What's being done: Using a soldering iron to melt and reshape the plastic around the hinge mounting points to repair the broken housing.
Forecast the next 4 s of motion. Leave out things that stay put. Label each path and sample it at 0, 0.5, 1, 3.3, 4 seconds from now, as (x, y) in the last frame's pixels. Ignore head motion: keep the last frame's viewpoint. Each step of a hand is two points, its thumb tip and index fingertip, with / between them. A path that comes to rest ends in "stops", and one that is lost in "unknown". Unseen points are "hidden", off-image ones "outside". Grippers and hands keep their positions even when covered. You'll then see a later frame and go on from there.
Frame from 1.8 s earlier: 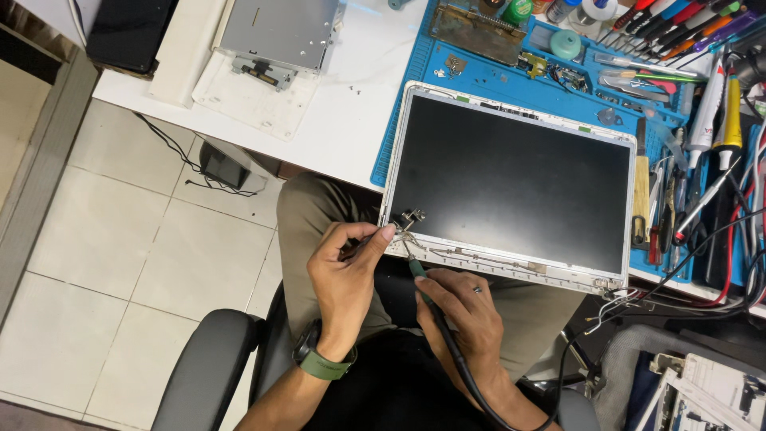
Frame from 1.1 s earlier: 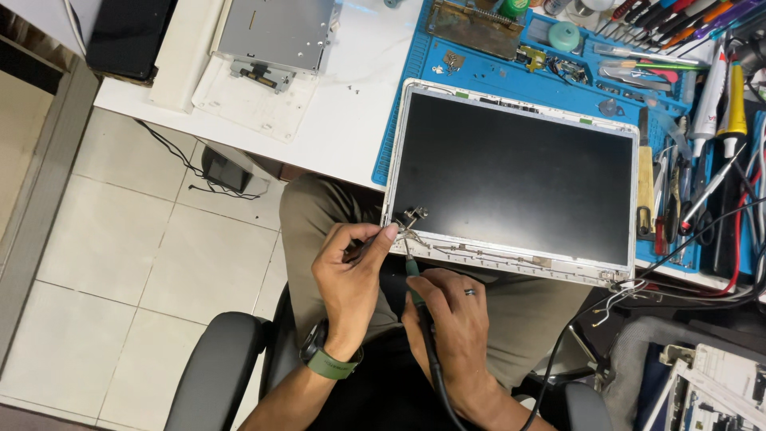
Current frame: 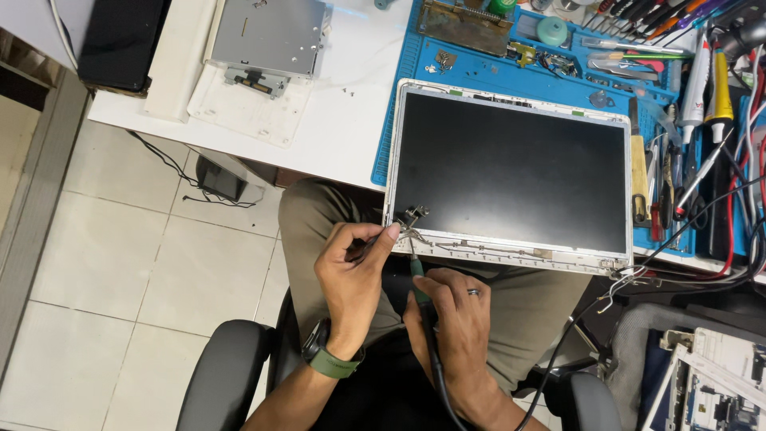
green-handled soldering iron: (418, 274) (529, 275) (542, 283) (587, 278) (629, 281)
left hand: (395, 228)/(385, 237) (370, 235)/(399, 223) (382, 242)/(392, 238) (551, 310)/(522, 285) (468, 277)/(462, 270)
right hand: (411, 298)/(416, 282) (519, 298)/(545, 287) (536, 306)/(559, 293) (587, 310)/(595, 291) (622, 310)/(643, 289)

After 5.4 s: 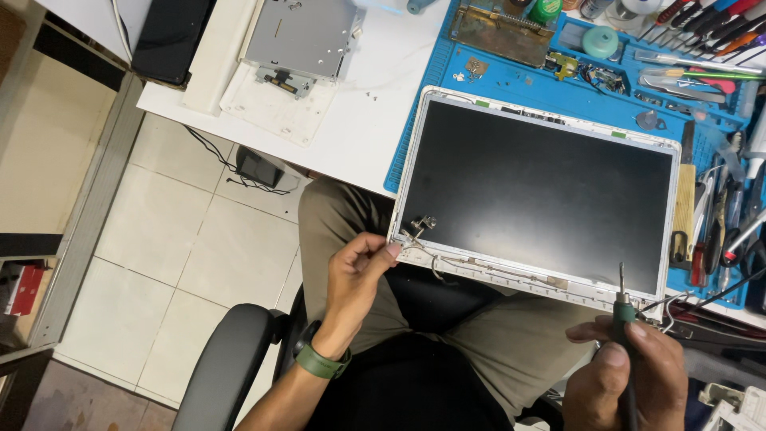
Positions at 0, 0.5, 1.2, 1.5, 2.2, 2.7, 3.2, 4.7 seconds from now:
green-handled soldering iron: (624, 317) (610, 322) (466, 285) (476, 282) stops
right hand: (619, 352)/(638, 329) (607, 358)/(624, 334) (465, 310)/(461, 294) (473, 304)/(472, 291) stops

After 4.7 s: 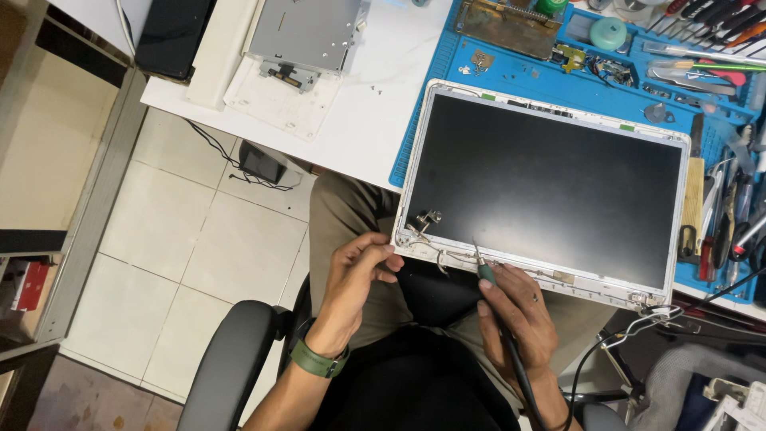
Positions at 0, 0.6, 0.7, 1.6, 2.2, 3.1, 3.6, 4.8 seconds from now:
green-handled soldering iron: (487, 277) (431, 222) (428, 215) (416, 205) (406, 227) (447, 224) (493, 239) (461, 241)
left hand: (390, 247)/(399, 249) (397, 250)/(404, 246) (396, 250)/(404, 245) (395, 253)/(403, 241) (397, 255)/(406, 245) (402, 251)/(408, 244) stops
right hand: (484, 302)/(485, 287) (419, 253)/(405, 237) (417, 248)/(406, 234) (411, 242)/(402, 229) (404, 259)/(400, 250) (436, 251)/(430, 240) (465, 276)/(474, 263) (443, 263)/(443, 258)

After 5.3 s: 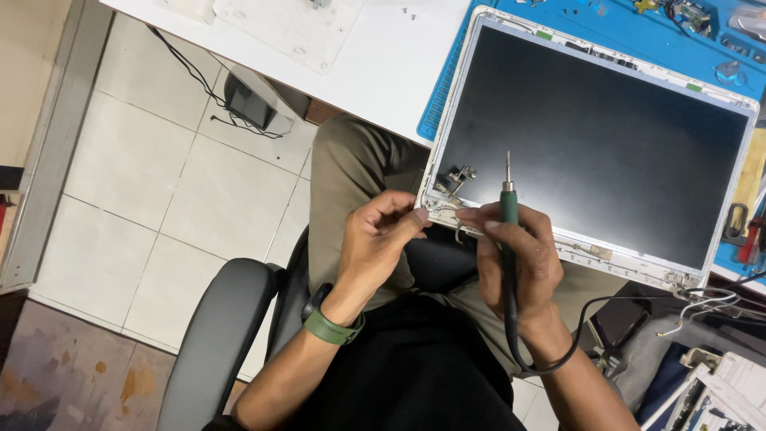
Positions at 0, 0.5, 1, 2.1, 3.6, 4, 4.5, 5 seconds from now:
green-handled soldering iron: (509, 207) (574, 205) (638, 208) (621, 210) (616, 210) (615, 213) (613, 212) (621, 213)
left hand: (426, 215)/(428, 206) (401, 205)/(412, 198) (424, 221)/(420, 218) (447, 210)/(432, 201) (423, 208)/(429, 196) (427, 213)/(434, 199) stops
right hand: (481, 230)/(486, 222) (542, 240)/(553, 224) (611, 237)/(623, 228) (591, 237)/(601, 229) (587, 233)/(599, 230) (587, 235)/(597, 235) (586, 233)/(592, 231) (592, 236)/(600, 232)

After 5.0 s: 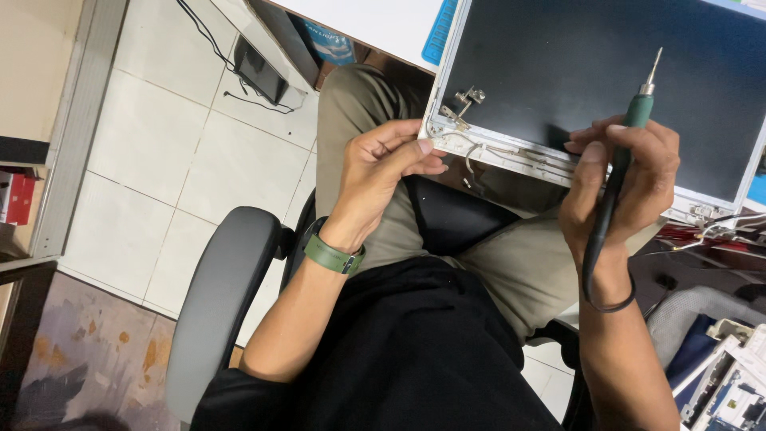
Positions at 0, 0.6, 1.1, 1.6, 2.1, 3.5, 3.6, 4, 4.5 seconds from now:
green-handled soldering iron: (639, 113) (647, 113) (644, 113) (649, 112) (658, 105) (643, 101) (625, 108) (526, 141) (508, 135)
left hand: (429, 144)/(435, 126) (429, 142)/(436, 134) (427, 141)/(434, 135) (445, 132)/(446, 137) (440, 128)/(438, 125) (452, 136)/(452, 138) (449, 135)/(452, 139) (450, 139)/(454, 138) (450, 138)/(455, 133)
right hand: (606, 144)/(615, 137) (613, 144)/(627, 137) (612, 143)/(626, 136) (614, 144)/(628, 135) (622, 138)/(632, 126) (617, 138)/(622, 121) (609, 145)/(614, 119) (511, 139)/(505, 128) (490, 130)/(485, 119)

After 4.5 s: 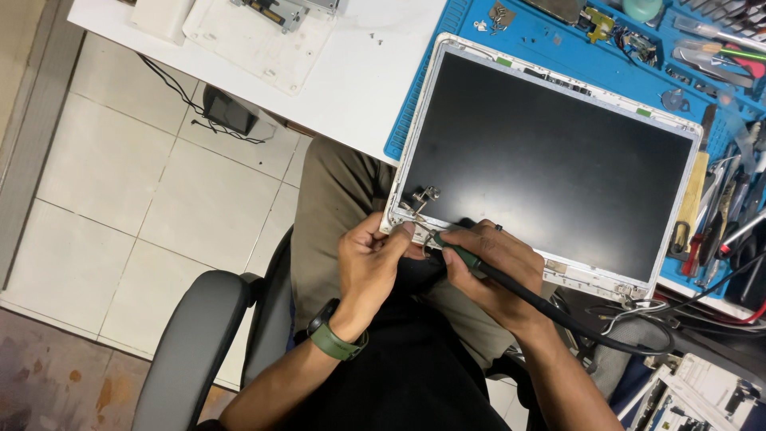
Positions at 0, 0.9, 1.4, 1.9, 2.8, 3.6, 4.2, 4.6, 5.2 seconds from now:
right hand: (442, 243)/(438, 235) (435, 244)/(433, 240) (436, 248)/(432, 247) (435, 247)/(433, 245) (446, 252)/(442, 251) (437, 244)/(433, 240) (438, 243)/(434, 242) (448, 248)/(445, 248) (446, 244)/(441, 243)

